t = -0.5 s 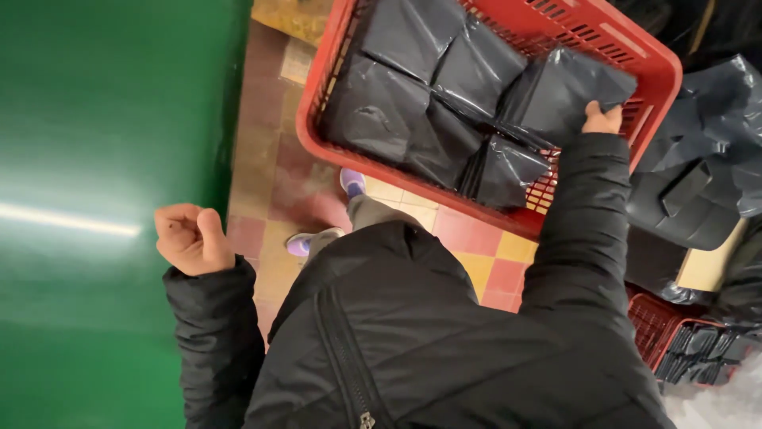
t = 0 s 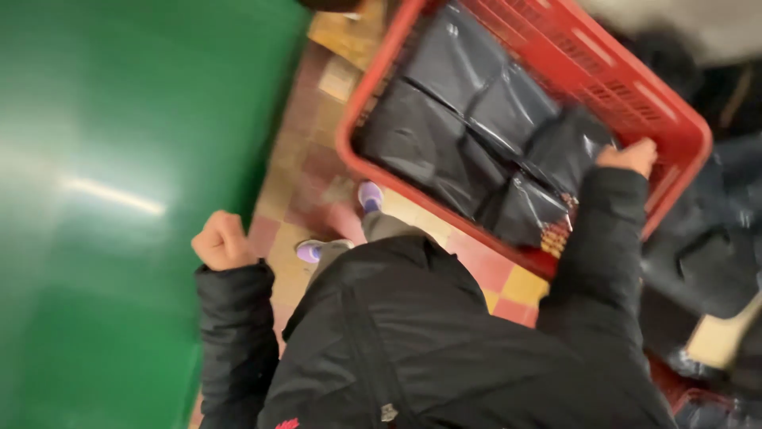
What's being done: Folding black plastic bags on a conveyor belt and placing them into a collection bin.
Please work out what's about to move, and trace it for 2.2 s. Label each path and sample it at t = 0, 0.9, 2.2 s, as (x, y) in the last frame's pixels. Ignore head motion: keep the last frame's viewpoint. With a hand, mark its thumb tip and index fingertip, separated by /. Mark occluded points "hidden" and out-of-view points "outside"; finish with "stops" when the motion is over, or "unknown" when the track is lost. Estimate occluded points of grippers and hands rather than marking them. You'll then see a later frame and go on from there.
black plastic bag: hidden (127, 79) (135, 124)
left hand: (228, 212)/(237, 234) (256, 209)/(227, 183) (9, 148)/(14, 146)
right hand: (614, 146)/(645, 137) (318, 124)/(317, 137) (91, 25)/(88, 9)

